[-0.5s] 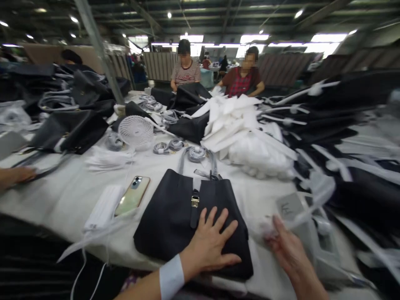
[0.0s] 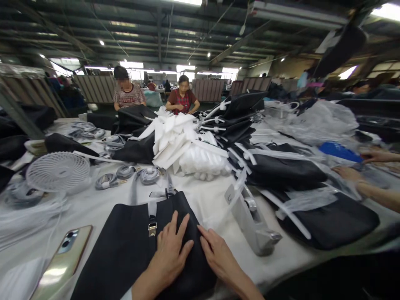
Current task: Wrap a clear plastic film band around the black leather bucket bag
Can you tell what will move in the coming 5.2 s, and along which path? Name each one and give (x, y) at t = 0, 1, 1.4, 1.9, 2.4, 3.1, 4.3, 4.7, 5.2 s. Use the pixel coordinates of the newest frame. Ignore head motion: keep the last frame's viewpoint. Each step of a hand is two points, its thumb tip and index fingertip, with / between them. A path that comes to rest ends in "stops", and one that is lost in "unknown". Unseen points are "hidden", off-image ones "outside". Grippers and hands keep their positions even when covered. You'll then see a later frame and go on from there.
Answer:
white foam sheet: hidden hidden (197, 218) (204, 212) (199, 220) (207, 252) (195, 236) (201, 225) hidden
black leather bucket bag: (147, 254) (147, 254) (147, 254) (147, 254) (150, 248) (146, 252) (147, 249) (149, 240) (149, 240)
left hand: (187, 237)/(188, 215) (199, 228)/(202, 220) (194, 231)/(203, 220) (197, 231)/(197, 223) (194, 227)/(186, 226) (196, 222)/(198, 214) (195, 216)/(188, 226) (201, 215)/(206, 221) (204, 220)/(200, 225)
right hand: (201, 235)/(195, 224) (204, 145)/(206, 142) (207, 219)/(193, 213) (206, 220)/(206, 214) (204, 221)/(210, 230) (191, 225)/(188, 227) (202, 240)/(195, 237) (195, 228)/(195, 228) (173, 157)/(169, 156)

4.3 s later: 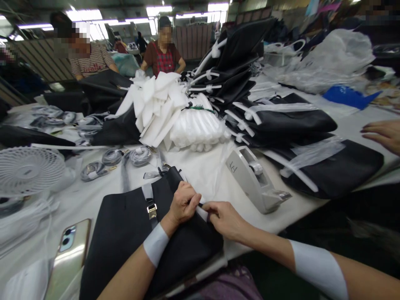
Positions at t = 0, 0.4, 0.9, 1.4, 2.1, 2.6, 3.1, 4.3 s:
white foam sheet: (201, 212) (207, 202) hidden hidden hidden hidden hidden hidden
white foam sheet: hidden hidden (158, 128) (151, 183) outside (75, 252) (76, 286) (82, 259)
black leather bucket bag: (152, 236) (155, 225) (155, 223) (155, 223) (158, 214) (152, 212) (152, 217) (156, 216)
left hand: (199, 196)/(192, 207) (205, 191)/(211, 195) (208, 195)/(205, 200) (144, 180)/(165, 177) outside/(24, 268) (82, 231)/(78, 247) (103, 240)/(90, 251) (96, 263)/(99, 255)
right hand: (209, 215)/(201, 214) (200, 206)/(200, 205) (162, 133)/(158, 133) (137, 148)/(151, 159) (76, 262)/(79, 256) (85, 244)/(83, 251) (84, 239)/(76, 242) (93, 237)/(94, 238)

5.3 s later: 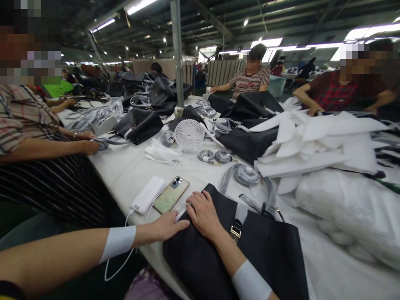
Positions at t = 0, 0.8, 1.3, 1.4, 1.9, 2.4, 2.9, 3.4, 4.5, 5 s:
clear plastic film band: (140, 224) (140, 224) (140, 224) outside outside outside outside (249, 250) (262, 262) (326, 285)
black leather bucket bag: (234, 254) (223, 264) stops
left hand: (191, 221)/(184, 222) (203, 255)/(215, 234) outside outside outside outside outside (286, 292)/(289, 299) outside/(249, 276) outside/(248, 276)
right hand: (188, 204)/(186, 203) (208, 214)/(203, 202) outside outside outside outside outside outside (249, 278)/outside outside

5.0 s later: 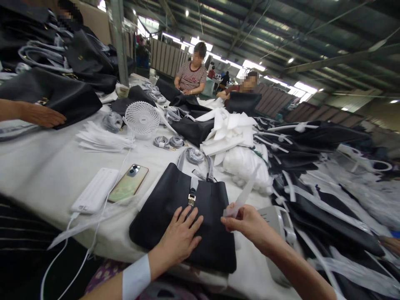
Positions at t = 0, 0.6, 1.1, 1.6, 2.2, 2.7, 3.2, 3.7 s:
clear plastic film band: (239, 203) (205, 220) (169, 192) (184, 213) (185, 201) (204, 210) (202, 209) (198, 203)
left hand: (201, 237)/(205, 217) (199, 236)/(203, 218) (198, 229)/(193, 216) (185, 201)/(187, 204) (173, 199)/(170, 183) (168, 196)/(167, 193) (160, 191)/(161, 192) (156, 188)/(157, 190)
right hand: (220, 218)/(228, 221) (207, 204)/(212, 216) (175, 197)/(179, 206) (174, 189)/(177, 202) (187, 201)/(185, 207) (177, 205)/(175, 206) (173, 205)/(171, 207) (166, 194)/(163, 196)

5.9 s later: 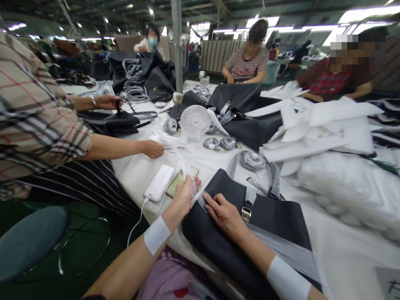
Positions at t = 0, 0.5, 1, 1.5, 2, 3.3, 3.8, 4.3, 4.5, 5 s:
clear plastic film band: (201, 197) (235, 197) (245, 230) (244, 232) (244, 230) (246, 231) (249, 230) (250, 236) stops
left hand: (189, 172)/(199, 177) (219, 202)/(223, 190) (221, 219)/(227, 208) (226, 223)/(230, 212) (226, 225)/(229, 213) (229, 227)/(229, 212) (230, 226)/(229, 208) (233, 237)/(242, 223) (234, 237)/(242, 223) (235, 240)/(245, 228)
right hand: (208, 205)/(203, 194) (213, 206)/(209, 204) (232, 189)/(231, 185) (273, 206)/(259, 210) (258, 236)/(259, 239) (262, 230)/(265, 238) (270, 235)/(268, 244) (268, 243)/(262, 245) (256, 236)/(257, 237) (276, 244)/(267, 239)

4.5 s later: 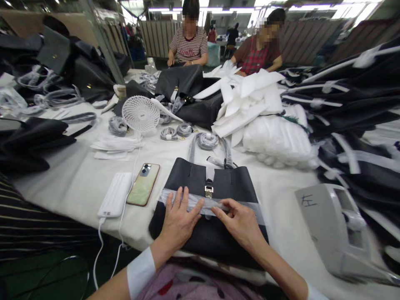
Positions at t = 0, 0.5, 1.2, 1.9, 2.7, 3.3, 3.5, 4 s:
clear plastic film band: (209, 208) (211, 207) (210, 209) (209, 209) (202, 213) (201, 211) (202, 212) (206, 209)
left hand: (200, 214)/(203, 199) (201, 217)/(207, 203) (200, 218)/(208, 206) (200, 219)/(208, 208) (215, 233)/(222, 217) (215, 234)/(222, 218) (214, 233)/(222, 217) (222, 235)/(223, 215)
right hand: (213, 206)/(216, 206) (231, 204)/(225, 203) (215, 203)/(217, 209) (224, 224)/(209, 211) outside/(388, 264) outside outside unknown

